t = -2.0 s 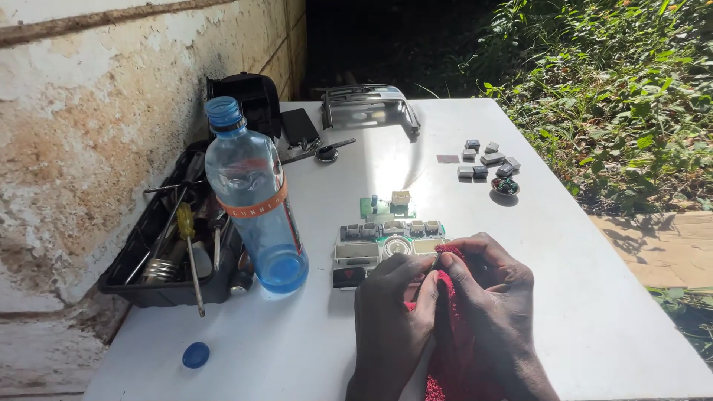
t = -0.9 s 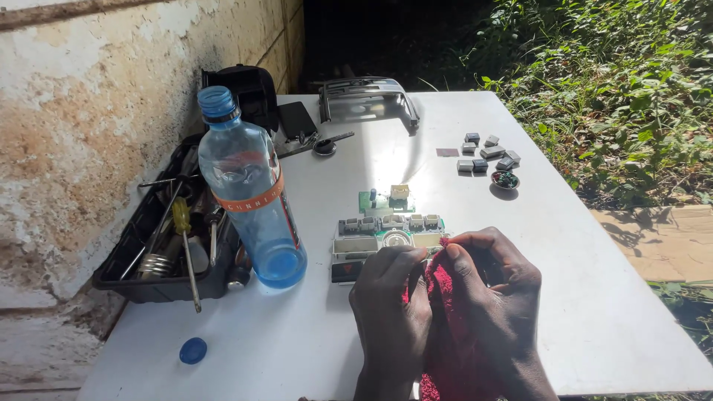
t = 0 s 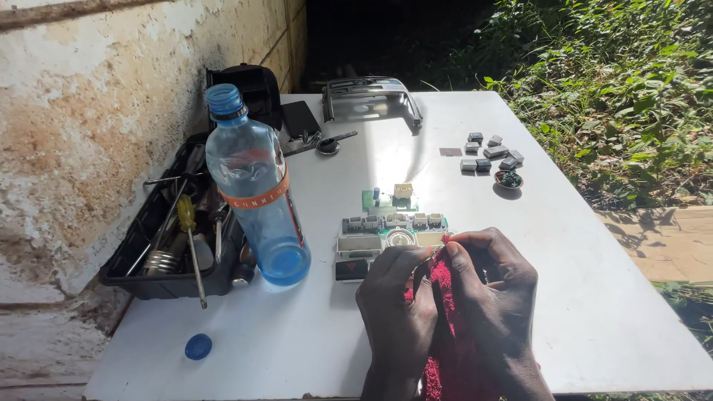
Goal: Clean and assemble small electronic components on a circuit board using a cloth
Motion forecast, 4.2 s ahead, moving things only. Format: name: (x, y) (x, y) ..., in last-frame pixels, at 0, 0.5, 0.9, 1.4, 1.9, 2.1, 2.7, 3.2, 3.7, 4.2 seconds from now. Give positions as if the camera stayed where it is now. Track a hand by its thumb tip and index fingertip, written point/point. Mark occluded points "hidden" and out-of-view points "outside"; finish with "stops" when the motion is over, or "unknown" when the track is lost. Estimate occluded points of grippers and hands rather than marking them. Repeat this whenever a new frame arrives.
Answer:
red cloth: (449, 323) (455, 323) (459, 321) (458, 318) (451, 335) (449, 339) (453, 356) (458, 363) (483, 349) (482, 357)
small white rectangular sheet: (432, 252) (435, 255) (437, 259) (419, 257) (432, 256) (422, 254) (416, 257) (413, 265) (405, 260) (407, 261)
left hand: (430, 262)/(431, 254) (441, 262)/(446, 250) (449, 258)/(451, 250) (417, 249)/(424, 247) (434, 261)/(439, 263) (417, 255)/(428, 263) (408, 264)/(417, 279) (407, 276)/(431, 273) (388, 263)/(416, 252) (390, 259)/(411, 272)
right hand: (451, 244)/(447, 247) (456, 254)/(456, 251) (461, 257)/(460, 256) (469, 251)/(469, 243) (445, 251)/(443, 250) (434, 261)/(429, 257) (418, 267)/(412, 263) (421, 267)/(413, 257) (395, 295)/(396, 284) (396, 303)/(398, 290)

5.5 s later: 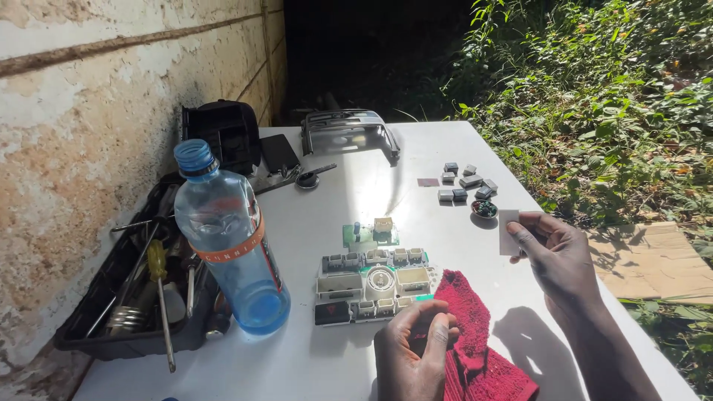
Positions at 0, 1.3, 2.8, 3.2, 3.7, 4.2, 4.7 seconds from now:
red cloth: (477, 345) (477, 345) (477, 345) (477, 345) (463, 361) (461, 340) (386, 400)
small white rectangular sheet: (509, 232) (472, 166) hidden (500, 188) stops
small dark rectangular film: (428, 182) (428, 182) (422, 166) (421, 289) (421, 298) (386, 286) (345, 287)
left hand: (442, 316)/(453, 312) (442, 314)/(460, 311) (467, 328)/(461, 302) (422, 299)/(443, 318) (417, 302)/(431, 277) (381, 293)/(405, 279) (338, 313)/(368, 269)
right hand: (509, 226)/(510, 218) (464, 167)/(463, 160) (420, 166)/(419, 167) (430, 307)/(426, 285) (459, 286)/(459, 297) (430, 264)/(434, 251) (354, 313)/(343, 289)

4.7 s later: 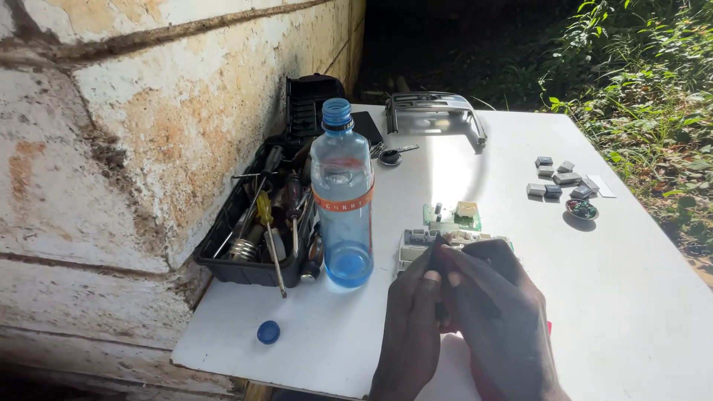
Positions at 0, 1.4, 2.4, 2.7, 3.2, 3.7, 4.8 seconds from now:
red cloth: (479, 356) outside outside outside outside outside outside
small dark rectangular film: (436, 254) (445, 275) (470, 282) (476, 286) (472, 286) (466, 283) (376, 284)
left hand: (430, 275)/(460, 241) (440, 287)/(459, 264) (458, 295)/(475, 270) (465, 296)/(487, 274) (460, 297)/(485, 282) (448, 297)/(474, 284) (369, 297)/(394, 320)
right hand: (447, 277)/(439, 253) (464, 294)/(460, 282) (489, 281)/(482, 277) (497, 293)/(494, 286) (481, 293)/(484, 288) (461, 305)/(468, 299) (392, 294)/(386, 286)

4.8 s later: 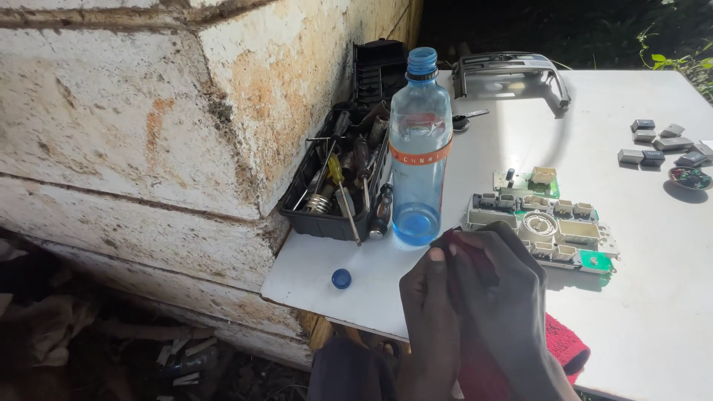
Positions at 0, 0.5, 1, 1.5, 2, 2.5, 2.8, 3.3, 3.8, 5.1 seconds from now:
red cloth: (490, 356) (466, 330) (460, 346) (513, 340) (464, 339) (475, 360) (477, 362) (468, 354) (442, 309) (358, 300)
small dark rectangular film: (446, 237) (425, 249) (420, 244) (419, 242) (420, 243) (419, 248) (420, 244) (415, 243) (416, 238) (320, 194)
left hand: (437, 250)/(462, 273) (420, 249)/(431, 241) (402, 256)/(444, 235) (399, 253)/(441, 238) (408, 252)/(437, 233) (419, 260)/(437, 237) (420, 254)/(437, 240) (415, 250)/(442, 240) (410, 242)/(438, 231) (324, 215)/(354, 212)
right hand: (461, 248)/(455, 240) (438, 265)/(443, 254) (432, 260)/(423, 243) (407, 265)/(404, 257) (441, 245)/(450, 229) (432, 257)/(430, 243) (431, 252)/(431, 240) (423, 254)/(423, 241) (434, 251)/(431, 239) (322, 236)/(317, 204)

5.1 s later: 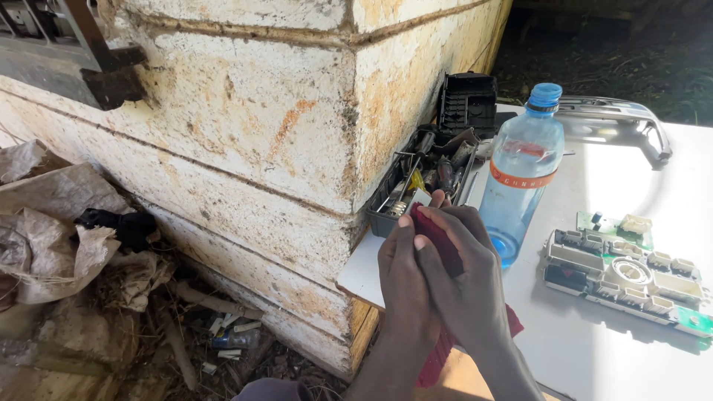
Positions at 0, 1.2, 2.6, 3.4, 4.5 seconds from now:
red cloth: (446, 301) (461, 320) (483, 327) (529, 350) (624, 362)
small dark rectangular film: (419, 202) (431, 229) (465, 256) (535, 282) outside
left hand: (420, 221)/(448, 223) (421, 231)/(449, 270) (459, 246)/(471, 235) (527, 265)/(538, 273) (624, 318)/(626, 302)
right hand: (422, 237)/(419, 209) (446, 225)/(444, 217) (483, 230)/(479, 217) (541, 282)/(535, 259) outside

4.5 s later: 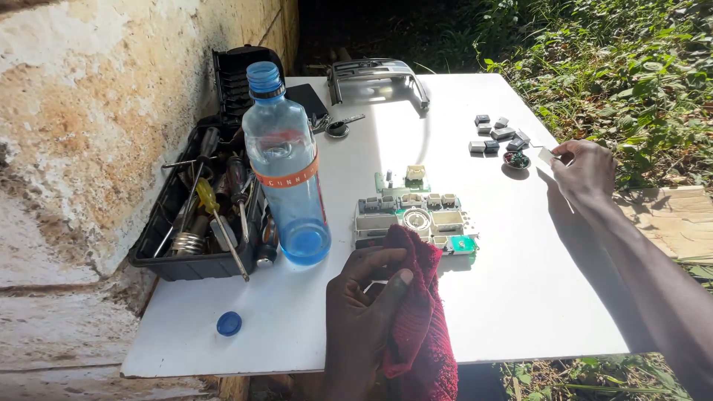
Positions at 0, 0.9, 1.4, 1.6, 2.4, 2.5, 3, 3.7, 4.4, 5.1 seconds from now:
red cloth: (418, 312) (421, 313) (421, 313) (400, 318) (359, 333) (353, 326) (382, 330) (391, 333) (435, 311) (466, 286)
blue plastic bottle with orange label: (285, 170) (285, 170) (285, 170) (285, 170) (285, 170) (285, 170) (285, 170) (308, 109) (305, 104) (305, 104)
circuit board with white housings: (413, 219) (413, 219) (413, 219) (413, 219) (413, 219) (413, 219) (413, 219) (413, 219) (413, 219) (390, 229)
left hand: (409, 273)/(408, 256) (410, 274)/(402, 269) (403, 305)/(410, 259) (294, 280)/(302, 251) (224, 329)/(203, 305) (222, 328)/(201, 304) (323, 277)/(252, 221) (332, 153)/(287, 119) (380, 215)/(330, 180) (349, 253)/(324, 212)
right hand: (555, 157)/(556, 148) (454, 252)/(438, 233) (408, 269)/(403, 236) (402, 266)/(394, 248) (319, 294)/(309, 279) (327, 285)/(325, 266) (363, 291)/(346, 272) (372, 291)/(350, 276) (441, 260)/(423, 252) (471, 243)/(464, 242)

